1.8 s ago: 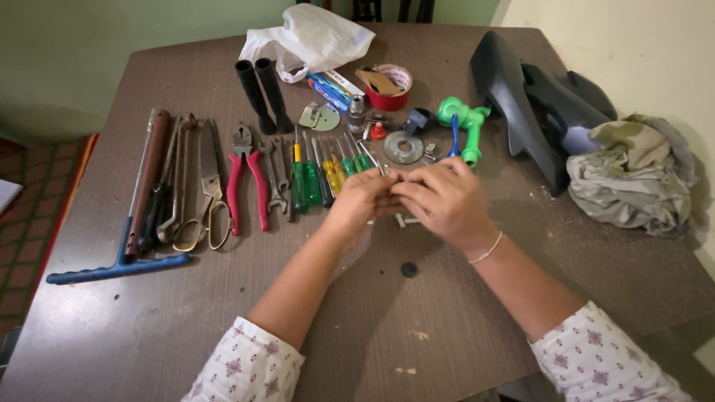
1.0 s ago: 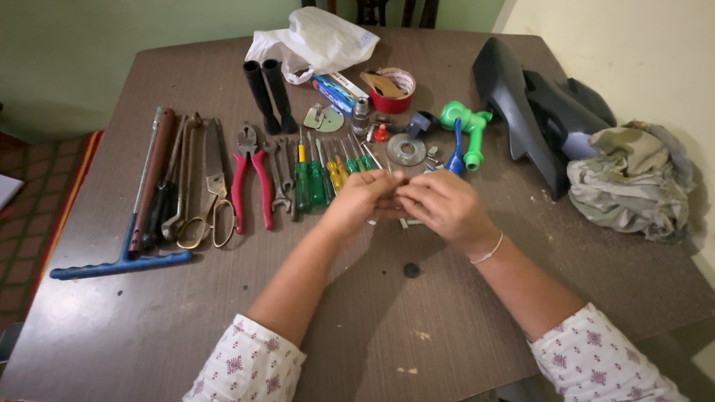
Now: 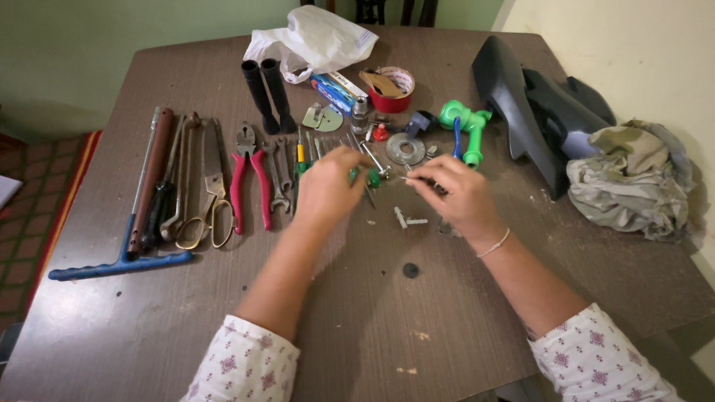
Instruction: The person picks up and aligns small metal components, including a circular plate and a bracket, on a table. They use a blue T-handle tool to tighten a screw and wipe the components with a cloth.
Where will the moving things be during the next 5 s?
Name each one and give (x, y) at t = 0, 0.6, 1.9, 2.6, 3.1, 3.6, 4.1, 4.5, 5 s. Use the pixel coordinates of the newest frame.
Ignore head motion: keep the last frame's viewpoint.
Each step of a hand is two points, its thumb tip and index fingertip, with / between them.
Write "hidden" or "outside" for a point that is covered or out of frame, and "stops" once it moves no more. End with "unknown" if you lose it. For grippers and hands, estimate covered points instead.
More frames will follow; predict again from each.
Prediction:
thin dark nail: (370, 198) hidden hidden (394, 203) stops
long silver screw: (404, 179) (404, 184) (389, 184) (388, 152) (364, 154) (376, 162) (373, 159) (375, 160) (380, 162)
left hand: (361, 167)/(363, 162) (373, 211)/(371, 204) (381, 174)/(377, 170) (377, 195)/(377, 167) (371, 191)/(376, 174) (371, 197)/(375, 180) (372, 195)/(374, 183) stops
right hand: (406, 184)/(410, 176) (407, 187)/(409, 178) (401, 196)/(398, 188) (393, 155)/(391, 145) (374, 157)/(371, 150) (379, 163)/(378, 155) (381, 162)/(379, 157) (384, 163)/(378, 157) (386, 169)/(383, 164)

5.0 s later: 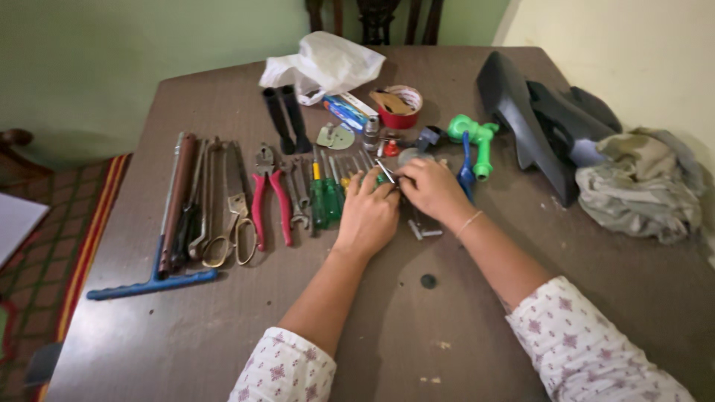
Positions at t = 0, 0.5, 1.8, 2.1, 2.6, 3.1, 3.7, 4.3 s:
long silver screw: (398, 174) (429, 159) (423, 172) (412, 165) (398, 172) stops
left hand: (395, 204)/(395, 194) (395, 200)/(397, 191) (398, 194)/(402, 174) (397, 195)/(394, 187) (390, 194)/(387, 179) stops
right hand: (403, 181)/(400, 176) (432, 165)/(431, 159) (422, 181)/(429, 168) (414, 173)/(414, 162) (401, 175)/(401, 155) (405, 173)/(399, 151) (430, 211)/(428, 197) (429, 204)/(427, 198)

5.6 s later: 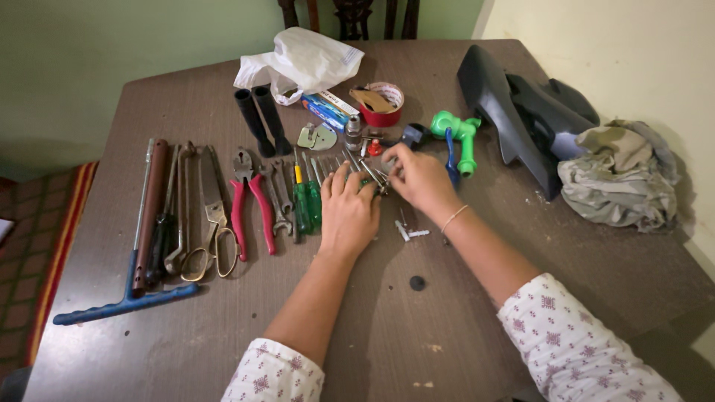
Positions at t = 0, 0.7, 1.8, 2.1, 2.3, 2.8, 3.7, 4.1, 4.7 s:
thin dark nail: (403, 217) (403, 217) (401, 213) (403, 212) (401, 211) (403, 171) (388, 174) stops
right hand: (391, 177)/(390, 159) (393, 178)/(388, 160) (400, 215)/(404, 203) (406, 220)/(406, 205) (407, 222)/(405, 205) (407, 188)/(412, 172) (397, 184)/(398, 160) (397, 178)/(399, 157) (413, 168)/(412, 155)

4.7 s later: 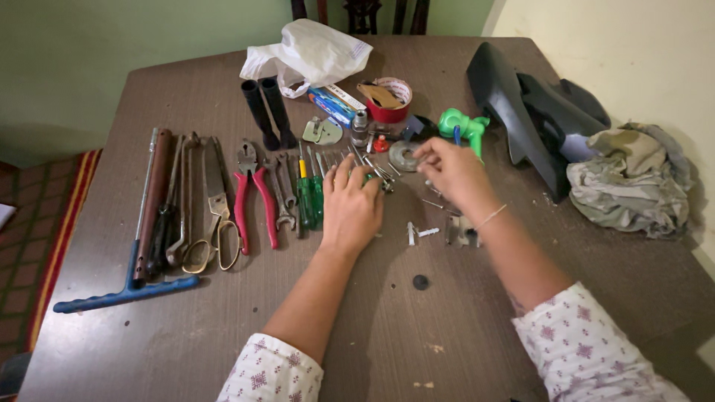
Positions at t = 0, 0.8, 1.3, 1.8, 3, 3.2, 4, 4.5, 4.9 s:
blue plastic handle tool: (457, 136) (457, 136) (457, 136) (457, 136) (457, 136) (457, 136) (452, 185) (455, 143) (455, 143)
small silver screw: (432, 203) (430, 203) (429, 203) (408, 165) (396, 174) (391, 172) (391, 172) hidden hidden
short silver bolt: hidden hidden hidden hidden hidden hidden hidden (429, 180) (408, 186)
left hand: (380, 193)/(378, 183) (380, 195)/(379, 181) (383, 195)/(382, 183) (383, 195)/(382, 187) (381, 195)/(380, 185) (381, 196)/(381, 185) (382, 196)/(380, 186) (383, 197)/(383, 186) (402, 205)/(397, 178)
right hand: (420, 166)/(419, 153) (403, 179)/(393, 171) (433, 206)/(438, 201) (410, 172)/(412, 166) (404, 172)/(396, 153) (404, 173)/(396, 154) (440, 166)/(436, 152) (436, 193)/(431, 178) (414, 187)/(398, 163)

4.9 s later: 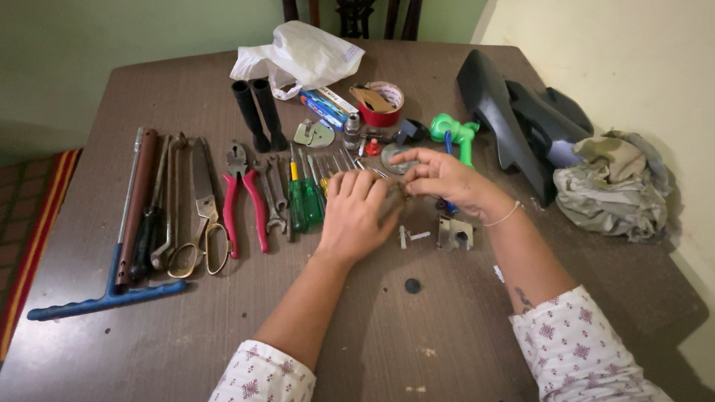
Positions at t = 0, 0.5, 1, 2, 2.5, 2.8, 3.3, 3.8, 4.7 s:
blue plastic handle tool: (448, 145) (448, 145) (448, 142) (465, 159) stops
short silver bolt: (402, 188) (398, 195) (404, 166) (388, 184) (397, 168) (395, 172) (385, 174) hidden hidden
left hand: (396, 207)/(391, 180) (398, 209)/(391, 186) (392, 207)/(381, 181) (391, 203)/(374, 179) (387, 201)/(376, 176) (383, 199)/(373, 179) (381, 199)/(374, 181) (380, 200)/(373, 181) (385, 197)/(382, 191)
right hand: (408, 189)/(392, 165) (403, 194)/(383, 169) (410, 171)/(405, 160) (396, 185)/(390, 181) (400, 169)/(396, 162) (400, 172)/(394, 162) (402, 172)/(392, 163) (400, 182)/(384, 167) (426, 188)/(429, 188)

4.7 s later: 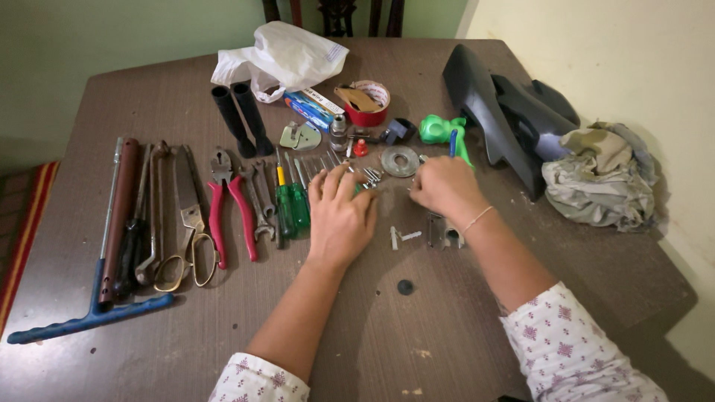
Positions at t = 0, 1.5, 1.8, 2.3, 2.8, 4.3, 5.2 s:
left hand: (375, 199)/(371, 193) (379, 206)/(368, 174) (379, 202)/(366, 171) (374, 202)/(363, 179) (373, 203)/(363, 182) (374, 203)/(363, 180) (378, 202)/(373, 189)
right hand: (417, 188)/(420, 188) (381, 181)/(380, 190) (387, 184)/(381, 186) (383, 175)/(382, 163) (381, 178)/(380, 156) (392, 175)/(375, 150) (432, 210)/(440, 201)

